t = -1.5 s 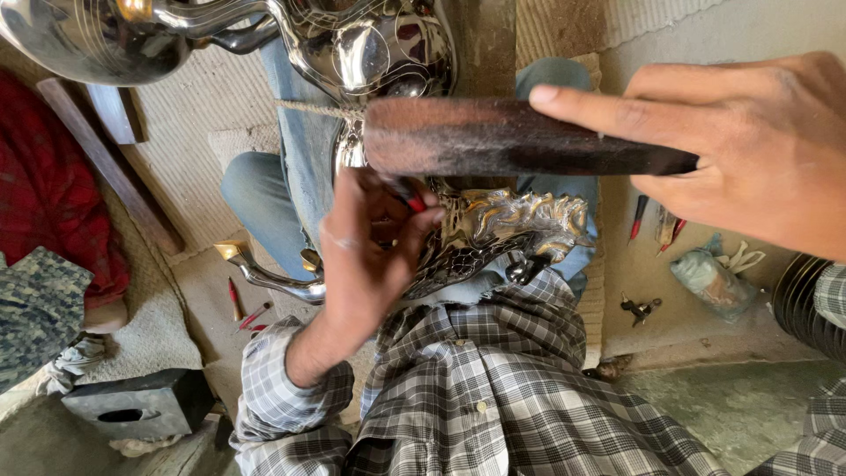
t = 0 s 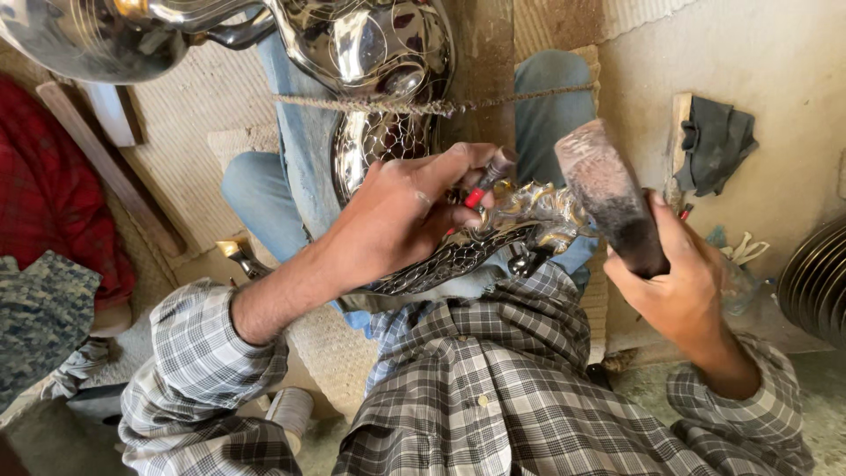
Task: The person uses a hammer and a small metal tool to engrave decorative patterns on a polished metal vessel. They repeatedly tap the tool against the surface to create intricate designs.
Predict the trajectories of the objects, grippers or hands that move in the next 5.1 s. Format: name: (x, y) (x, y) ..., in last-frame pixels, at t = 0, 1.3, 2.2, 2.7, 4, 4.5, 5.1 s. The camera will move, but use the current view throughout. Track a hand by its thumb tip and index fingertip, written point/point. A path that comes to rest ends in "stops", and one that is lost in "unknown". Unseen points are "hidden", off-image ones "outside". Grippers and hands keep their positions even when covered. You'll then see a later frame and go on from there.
dark wooden mallet stick: (613, 201) (747, 276) (644, 184) (559, 149) (681, 234) (734, 314) (613, 232)
small metal chisel with red band: (484, 185) (508, 238) (468, 192) (446, 184) (496, 221) (508, 242) (488, 205)
left hand: (460, 207)/(491, 158) (462, 246)/(532, 221) (445, 217)/(476, 162) (440, 209)/(443, 152) (469, 237)/(514, 206) (469, 245)/(537, 229) (478, 234)/(501, 180)
right hand: (619, 248)/(657, 195) (626, 271)/(691, 252) (632, 223)/(689, 186) (622, 188)/(604, 114) (592, 304)/(643, 257) (609, 302)/(692, 287) (590, 274)/(623, 225)

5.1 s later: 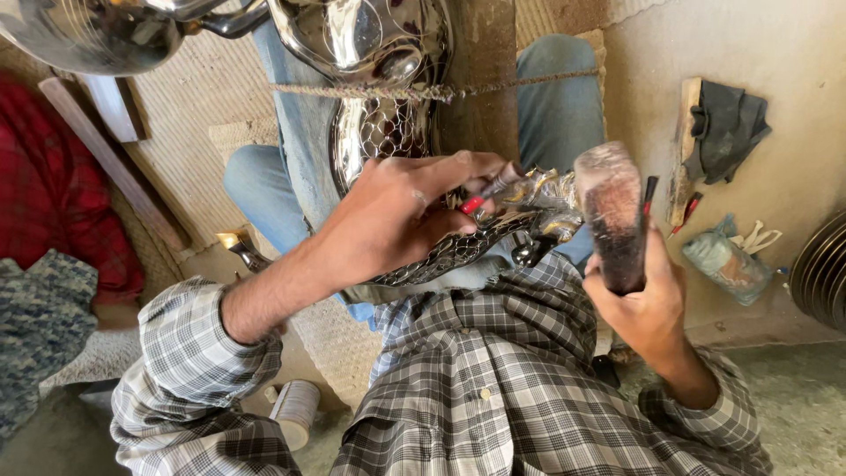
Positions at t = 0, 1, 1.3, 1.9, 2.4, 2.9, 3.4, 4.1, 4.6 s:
dark wooden mallet stick: (615, 222) (651, 244) (579, 267) (732, 179) (553, 166) (512, 162) (575, 136) (585, 80) (508, 93)
small metal chisel with red band: (485, 196) (504, 236) (503, 256) (482, 200) (428, 200) (407, 221) (415, 174) (418, 172) (410, 185)
left hand: (477, 225)/(498, 170) (465, 238)/(525, 220) (472, 267)/(533, 252) (454, 220)/(489, 175) (430, 207)/(427, 162) (412, 223)/(397, 202) (434, 189)/(410, 149) (425, 191)/(411, 141) (418, 201)/(399, 166)
right hand: (593, 266)/(624, 215) (588, 271)/(650, 234) (569, 289)/(615, 263) (619, 236)/(687, 186) (608, 203)/(606, 124) (622, 187)/(556, 132) (590, 201)/(608, 102) (609, 147)/(638, 46) (611, 136)/(568, 49)

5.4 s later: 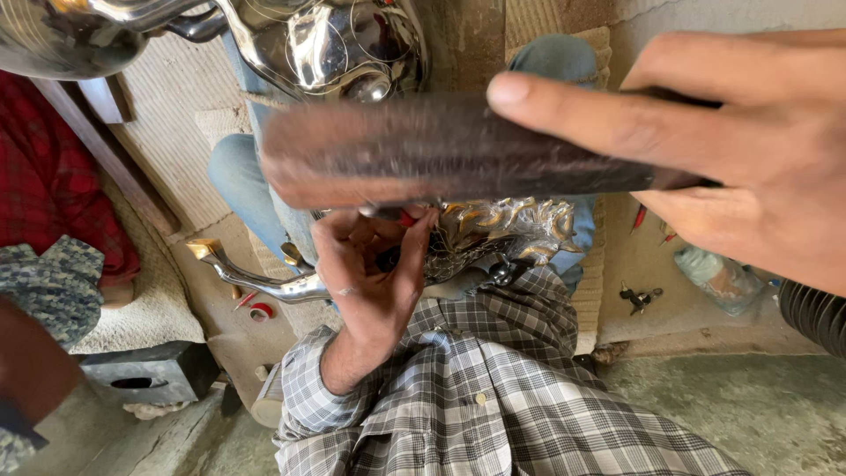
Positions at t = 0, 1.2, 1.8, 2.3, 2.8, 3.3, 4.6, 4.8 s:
dark wooden mallet stick: (482, 151) (583, 175) (802, 174) (744, 239) (606, 270) (647, 228) (560, 132) (551, 114)
small metal chisel with red band: (400, 216) (456, 212) (498, 219) (527, 235) (528, 263) (457, 171) (435, 201) (419, 214)
left hand: (419, 226)/(361, 195) (461, 216)/(460, 180) (453, 233)/(508, 193) (473, 235)/(544, 220) (492, 262)/(560, 258) (462, 199)/(462, 143) (442, 213)/(435, 172) (426, 223)/(416, 203)
right hand: (657, 170)/(536, 130) (704, 173)/(628, 137) (692, 226)/(719, 220) (636, 263)/(677, 241) (596, 292)/(653, 268) (628, 255)/(687, 218) (664, 178)/(613, 89) (658, 182)/(581, 113)

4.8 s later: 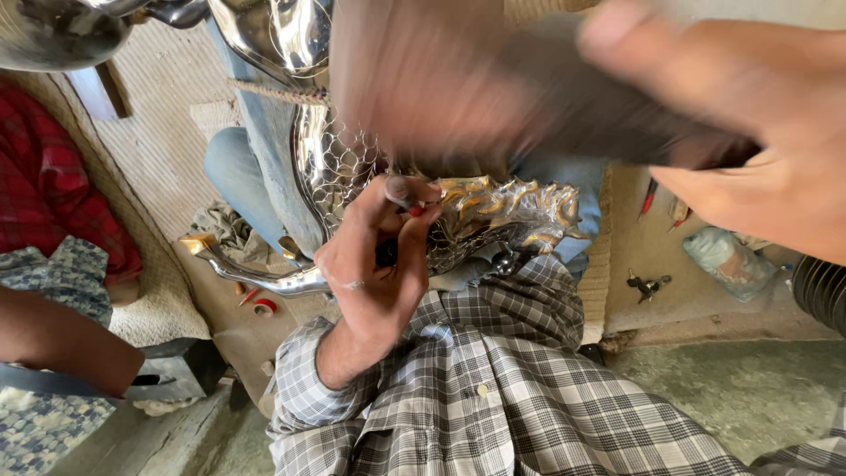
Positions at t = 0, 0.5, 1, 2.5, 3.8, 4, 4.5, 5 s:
dark wooden mallet stick: (535, 90) (507, 154) (508, 164) (608, 184) (763, 118) (601, 111) (575, 70) (521, 144)
small metal chisel with red band: (407, 201) (399, 209) (391, 223) (501, 201) (471, 166) (470, 166) (407, 173) (392, 203)
left hand: (416, 210)/(403, 190) (412, 205)/(369, 188) (412, 211)/(366, 201) (445, 206)/(508, 181) (450, 189)/(473, 136) (443, 193)/(466, 137) (426, 192)/(407, 152) (410, 203)/(369, 186)
right hand: (649, 156)/(564, 86) (654, 154)/(539, 105) (643, 161)/(552, 104) (628, 228)/(659, 174) (665, 168)/(722, 108) (638, 183)/(661, 80) (661, 164)/(604, 69) (647, 155)/(553, 83)

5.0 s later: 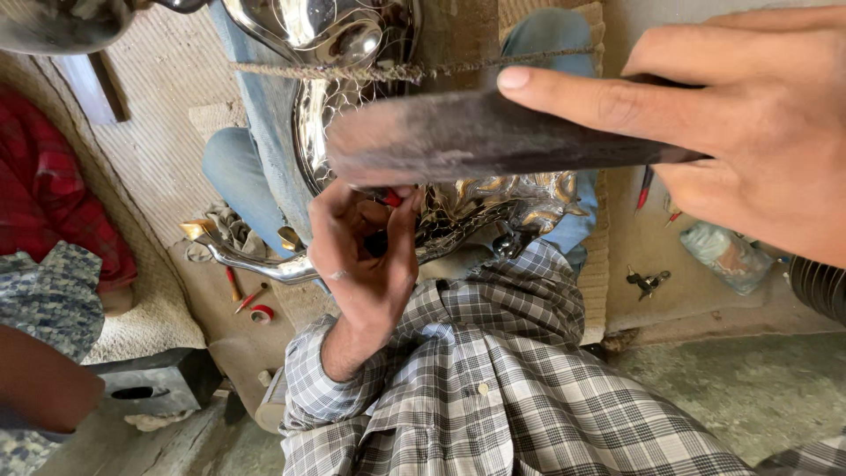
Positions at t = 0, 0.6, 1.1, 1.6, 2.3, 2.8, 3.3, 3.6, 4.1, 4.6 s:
dark wooden mallet stick: (516, 135) (662, 126) (772, 100) (601, 100) (584, 125) (760, 168) (654, 220) (584, 237) (652, 204) (582, 174)
small metal chisel with red band: (389, 196) (414, 161) (413, 166) (444, 157) (463, 164) (488, 192) (508, 216) (511, 229) (459, 156) (469, 178)
left hand: (407, 197)/(366, 177) (431, 187)/(410, 135) (432, 190)/(408, 138) (445, 186)/(445, 132) (444, 195)/(463, 141) (450, 210)/(501, 167) (460, 226)/(526, 199) (477, 241)/(549, 219) (456, 181)/(475, 129) (447, 199)/(475, 152)
right hand: (639, 146)/(546, 71) (619, 225)/(633, 44) (659, 173)/(687, 119) (649, 185)/(642, 90) (636, 202)/(631, 118) (643, 233)/(740, 159) (594, 262)/(628, 227) (582, 269)/(609, 254) (594, 246)/(635, 223) (628, 217)/(663, 162)

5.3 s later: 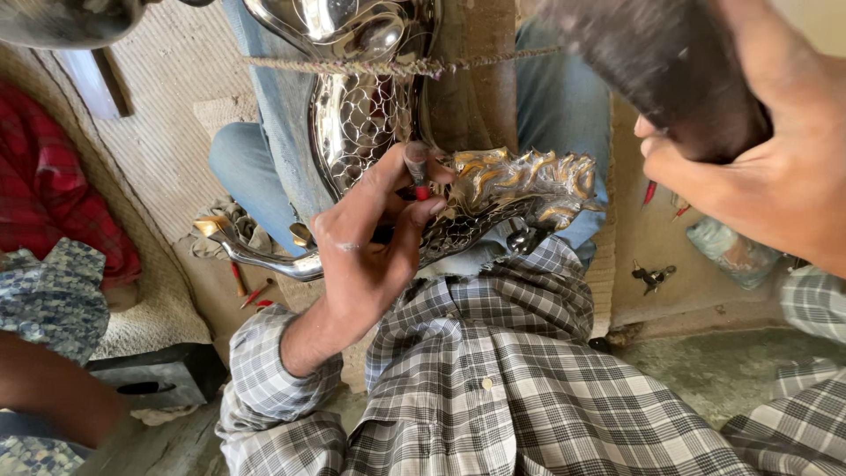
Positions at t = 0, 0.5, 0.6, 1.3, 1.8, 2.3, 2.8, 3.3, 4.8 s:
dark wooden mallet stick: (668, 66) (597, 61) (678, 62) (636, 138) (623, 176) (638, 139) (619, 72) (523, 130) (676, 171)
small metal chisel with red band: (419, 175) (425, 181) (425, 178) (485, 185) (477, 177) (476, 185) (424, 177) (401, 188) (482, 203)
left hand: (428, 195)/(421, 148) (436, 201)/(423, 160) (434, 197)/(429, 154) (448, 203)/(491, 161) (438, 199)/(479, 150) (444, 207)/(484, 157) (426, 198)/(433, 151) (417, 198)/(400, 173) (444, 218)/(496, 180)
right hand: (641, 143)/(630, 11) (669, 146)/(634, 37) (686, 137)/(685, 69) (636, 221)/(654, 155) (635, 218)/(681, 161) (647, 202)/(703, 122) (638, 168)/(644, 52) (639, 154)/(547, 96) (622, 232)/(658, 182)

